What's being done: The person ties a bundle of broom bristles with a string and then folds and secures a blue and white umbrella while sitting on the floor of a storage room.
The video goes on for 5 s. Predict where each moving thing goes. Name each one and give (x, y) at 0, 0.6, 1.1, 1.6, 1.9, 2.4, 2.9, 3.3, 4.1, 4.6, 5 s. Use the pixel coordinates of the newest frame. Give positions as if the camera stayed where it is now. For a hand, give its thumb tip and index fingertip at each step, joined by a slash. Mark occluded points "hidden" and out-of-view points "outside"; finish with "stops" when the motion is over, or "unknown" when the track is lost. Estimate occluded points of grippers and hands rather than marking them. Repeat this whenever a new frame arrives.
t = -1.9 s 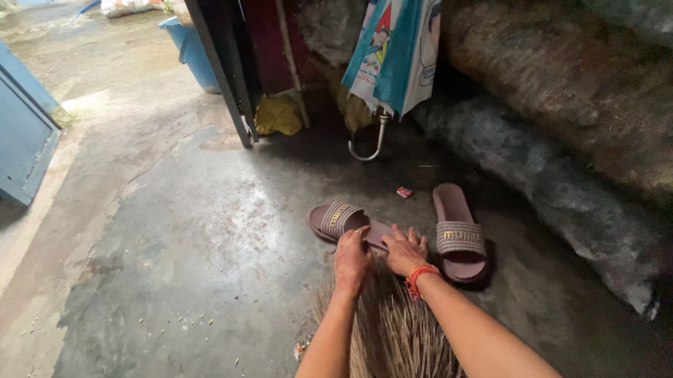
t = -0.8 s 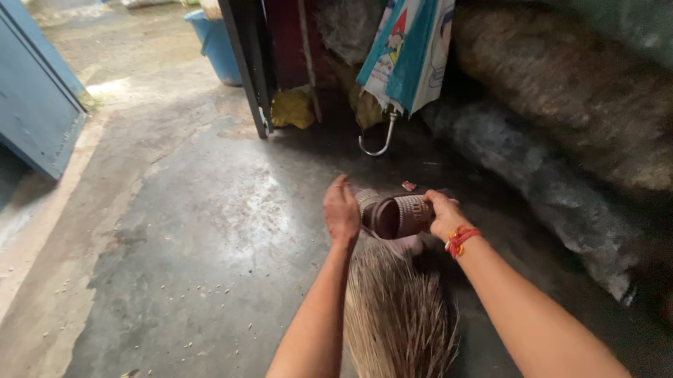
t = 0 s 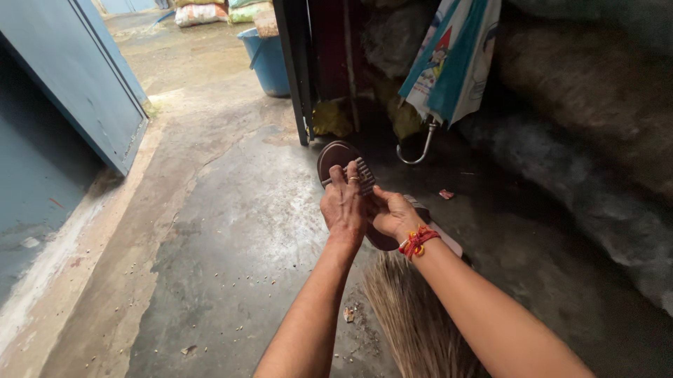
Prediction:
mauve slide sandal with patterned strap: (357, 194) (322, 224) (336, 282) (317, 297) (312, 315) (313, 328) (312, 325) (309, 322) (326, 296) (325, 297) (317, 302)
mauve slide sandal with patterned strap: (433, 229) (415, 225) (412, 228) (393, 218) (385, 222) (391, 242) (396, 242) (397, 236) (424, 221) (418, 223) (340, 235)
left hand: (359, 196)/(351, 160) (311, 209)/(305, 183) (332, 236)/(333, 228) (317, 258)/(316, 244) (302, 276)/(303, 262) (296, 281)/(296, 265) (319, 293)/(301, 283) (300, 282)/(300, 280) (324, 264)/(317, 254) (323, 269)/(323, 266) (305, 272)/(299, 273)
right hand: (375, 187)/(368, 186) (418, 249)/(435, 237) (416, 260)/(445, 232) (410, 244)/(417, 194) (413, 227)/(400, 197) (423, 244)/(421, 240) (425, 267)/(429, 230) (424, 262)/(438, 234) (424, 235)/(425, 228) (400, 236)/(400, 211) (332, 230)/(330, 218)

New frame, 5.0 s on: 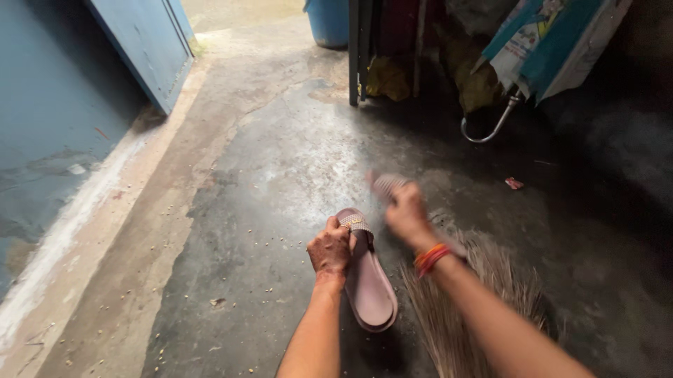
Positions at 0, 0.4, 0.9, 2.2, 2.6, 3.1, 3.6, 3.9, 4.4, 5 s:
mauve slide sandal with patterned strap: (365, 271) (352, 312) (370, 303) outside outside outside outside outside stops
mauve slide sandal with patterned strap: (405, 205) (381, 257) (371, 266) outside outside outside outside outside stops
straw hand broom: (478, 315) (478, 315) (478, 315) (478, 315) (478, 315) (478, 315) (478, 315) (478, 315) (472, 352) (471, 355)
left hand: (353, 237)/(346, 237) (350, 261)/(335, 263) (324, 214)/(313, 232) outside outside outside outside outside/(664, 354) (477, 364)/(449, 317) outside/(433, 369)
right hand: (387, 198)/(385, 185) (354, 254)/(349, 246) (347, 266)/(341, 267) outside outside outside outside (668, 377)/outside (506, 339)/(538, 306) (498, 354)/(521, 351)

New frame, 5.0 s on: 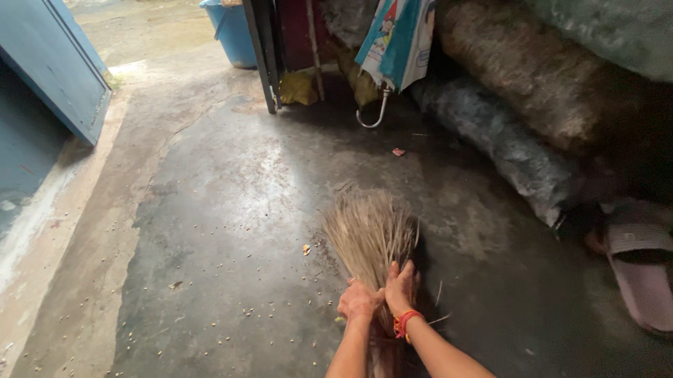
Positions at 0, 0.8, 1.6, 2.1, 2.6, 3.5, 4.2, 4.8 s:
straw hand broom: (375, 268) (385, 193) (442, 243) (467, 222) (462, 201) (408, 217) (441, 201) (393, 206)
left hand: (386, 290)/(349, 284) (382, 196)/(345, 190) (430, 235)/(420, 244) (407, 239)/(395, 247) (414, 233)/(403, 244) (399, 231)/(376, 237) (384, 238)/(358, 240) (378, 222)/(387, 233)
right hand: (393, 262)/(410, 258) (412, 218)/(399, 224) (432, 230)/(446, 221) (463, 202)/(463, 198) (457, 200)/(460, 194) (411, 259)/(410, 244) (437, 213)/(441, 195) (381, 230)/(396, 211)

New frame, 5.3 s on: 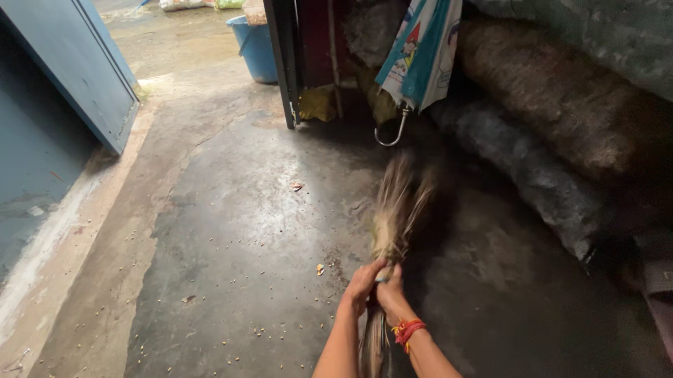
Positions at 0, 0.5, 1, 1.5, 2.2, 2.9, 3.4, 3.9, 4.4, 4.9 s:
straw hand broom: (387, 257) (364, 261) (350, 259) (334, 270) (350, 218) (365, 220) (333, 238) (313, 255) (313, 269) (347, 302)
left hand: (382, 255)/(391, 261) (356, 265)/(352, 277) (312, 257)/(287, 254) (277, 245)/(264, 240) (323, 240)/(309, 250) (313, 283)/(299, 292) (310, 287)/(308, 308) (260, 282)/(253, 314) (285, 297)/(287, 316) (294, 300)/(289, 318)
right hand: (375, 275)/(394, 255) (353, 289)/(370, 261) (346, 287)/(363, 257) (326, 295)/(347, 266) (343, 230)/(346, 217) (351, 235)/(366, 212) (320, 250)/(332, 227) (301, 272)/(324, 241) (308, 289)/(321, 260) (321, 333)/(353, 321)

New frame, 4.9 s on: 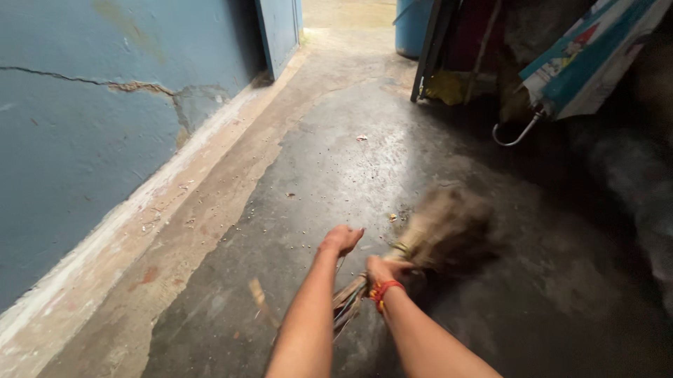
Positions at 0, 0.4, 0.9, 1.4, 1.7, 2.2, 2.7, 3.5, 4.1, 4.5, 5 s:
straw hand broom: (405, 252) (373, 217) (344, 251) (366, 306) (317, 254) (324, 288) (326, 281) (288, 188) (355, 257) (360, 265) (391, 341)
left hand: (363, 227)/(354, 241) (326, 213)/(322, 225) (316, 222)/(308, 235) (301, 226)/(293, 239) (296, 225)/(290, 237) (287, 228)/(278, 245) (289, 227)/(278, 245) (304, 234)/(285, 250) (276, 286)/(259, 284) (300, 271)/(279, 257) (350, 293)/(320, 263)
right hand: (374, 264)/(403, 270) (348, 226)/(374, 219) (320, 269)/(361, 265) (309, 290)/(342, 289) (300, 267)/(315, 258) (277, 319)/(305, 312) (276, 321)/(322, 315) (307, 220)/(322, 222) (388, 263)/(386, 268) (373, 278)/(387, 276) (428, 353)/(433, 339)

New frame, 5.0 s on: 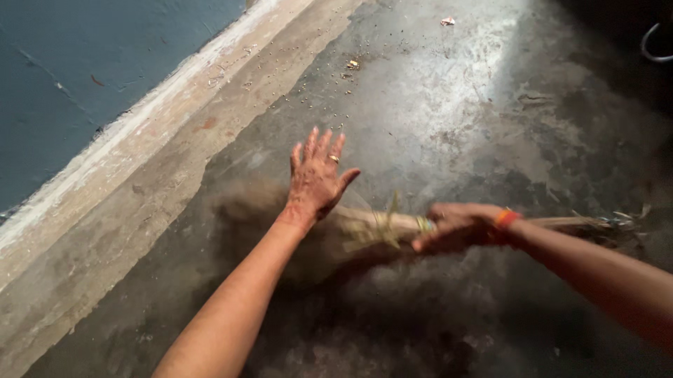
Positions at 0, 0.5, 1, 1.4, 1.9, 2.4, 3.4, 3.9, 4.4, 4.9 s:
straw hand broom: (389, 229) (436, 133) (412, 174) (331, 211) (361, 138) (427, 162) (462, 122) (559, 140) (460, 173) (310, 169)
left hand: (357, 171)/(338, 135) (373, 175)/(350, 135) (337, 187)/(314, 151) (304, 192)/(271, 152) (304, 192)/(270, 155) (370, 190)/(339, 156) (449, 173)/(426, 129) (447, 183)/(432, 138) (372, 173)/(348, 137) (286, 122)/(264, 95)
right hand: (418, 249)/(432, 241) (459, 159)/(479, 157) (420, 190)/(444, 186) (358, 221)/(378, 225) (380, 170)/(397, 169) (444, 189)/(463, 170) (483, 152)/(512, 146) (561, 160)/(589, 152) (482, 195)/(500, 173) (339, 207)/(335, 175)

